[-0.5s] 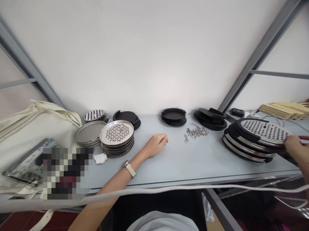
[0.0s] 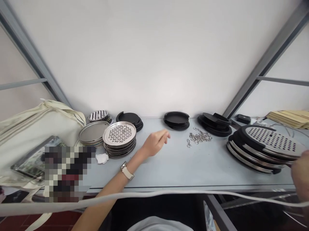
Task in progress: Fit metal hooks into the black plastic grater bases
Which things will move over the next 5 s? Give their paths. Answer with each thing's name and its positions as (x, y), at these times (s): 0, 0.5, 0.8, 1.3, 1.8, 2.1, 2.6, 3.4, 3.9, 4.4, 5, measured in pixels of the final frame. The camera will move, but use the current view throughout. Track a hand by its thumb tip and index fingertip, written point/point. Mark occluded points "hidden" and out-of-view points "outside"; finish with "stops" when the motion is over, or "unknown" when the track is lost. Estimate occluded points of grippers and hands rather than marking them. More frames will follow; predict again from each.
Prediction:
round steel grater with black plastic base: hidden (264, 139) (264, 139) (264, 139) (264, 139) (276, 143) (230, 146) (171, 150) (163, 153) (161, 156) (161, 156)
left hand: (167, 134)/(169, 140) (66, 108)/(78, 111) (92, 121)/(94, 120) (103, 138)/(101, 136) (104, 137)/(103, 136) (103, 130)/(103, 128) (144, 142)/(148, 141) (161, 138)/(160, 140) (157, 139)/(156, 140) (153, 140)/(150, 143) (178, 156)/(179, 149)

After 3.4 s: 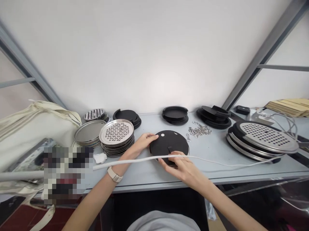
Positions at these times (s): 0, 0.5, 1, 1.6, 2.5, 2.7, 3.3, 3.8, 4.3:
round steel grater with black plastic base: (169, 146) (161, 150) (158, 153) stops
small metal hook: hidden hidden hidden hidden hidden (197, 132) (185, 130) (174, 137) hidden
left hand: (159, 135)/(158, 137) (155, 135)/(155, 137) (151, 137)/(148, 140) (176, 152)/(178, 144) (170, 139)/(167, 140) (170, 139)/(167, 140) (170, 139)/(171, 136) (170, 137)/(173, 133) (169, 138)/(173, 138)
right hand: (173, 163)/(158, 162) (187, 138)/(185, 130) (194, 130)/(194, 130) (197, 131)/(197, 132) (198, 133)/(198, 136) (199, 132)/(198, 135) (190, 130)/(187, 130) (180, 137)/(177, 135) (201, 123)/(201, 126)

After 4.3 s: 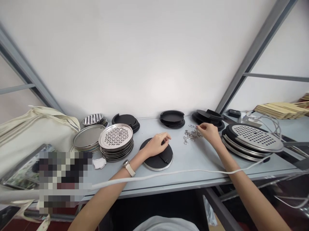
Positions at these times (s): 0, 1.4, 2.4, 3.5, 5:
right hand: (197, 126)/(197, 129) (195, 121)/(194, 121) (190, 127)/(191, 128) (193, 129)/(193, 129) (192, 131)/(192, 131)

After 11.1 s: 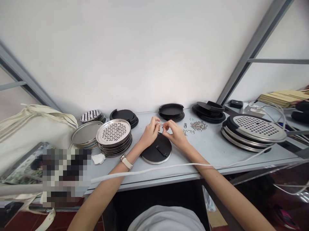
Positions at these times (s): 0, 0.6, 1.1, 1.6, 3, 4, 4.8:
left hand: (161, 124)/(161, 122) (160, 127)/(165, 124) (161, 127)/(166, 125) (163, 128)/(166, 127) (166, 131)/(169, 129) (165, 130)/(168, 129) (164, 129)/(165, 126)
right hand: (165, 129)/(164, 130) (164, 130)/(164, 131) (164, 127)/(164, 128) (165, 127)/(165, 128) (165, 129)/(169, 133) (167, 129)/(170, 132) (171, 121)/(170, 124)

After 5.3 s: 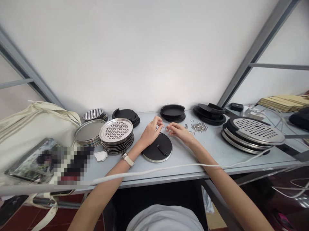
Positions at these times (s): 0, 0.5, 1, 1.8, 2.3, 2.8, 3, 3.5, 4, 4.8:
small metal clasp hook: (165, 128) (163, 130) (171, 137) (173, 143) stops
left hand: (164, 126)/(163, 122) (163, 125)/(162, 121) (161, 160)/(163, 139) (173, 156)/(157, 137) (173, 157)/(153, 139) (169, 149)/(167, 148) (169, 148)/(165, 147) (169, 148)/(175, 138) stops
right hand: (168, 126)/(167, 129) (166, 128)/(165, 133) (171, 135)/(172, 141) (174, 143)/(181, 151) (173, 145)/(177, 153) (173, 143)/(176, 151) (173, 142)/(175, 150) (173, 143)/(171, 148) (173, 144)/(171, 150) (173, 144)/(175, 153)

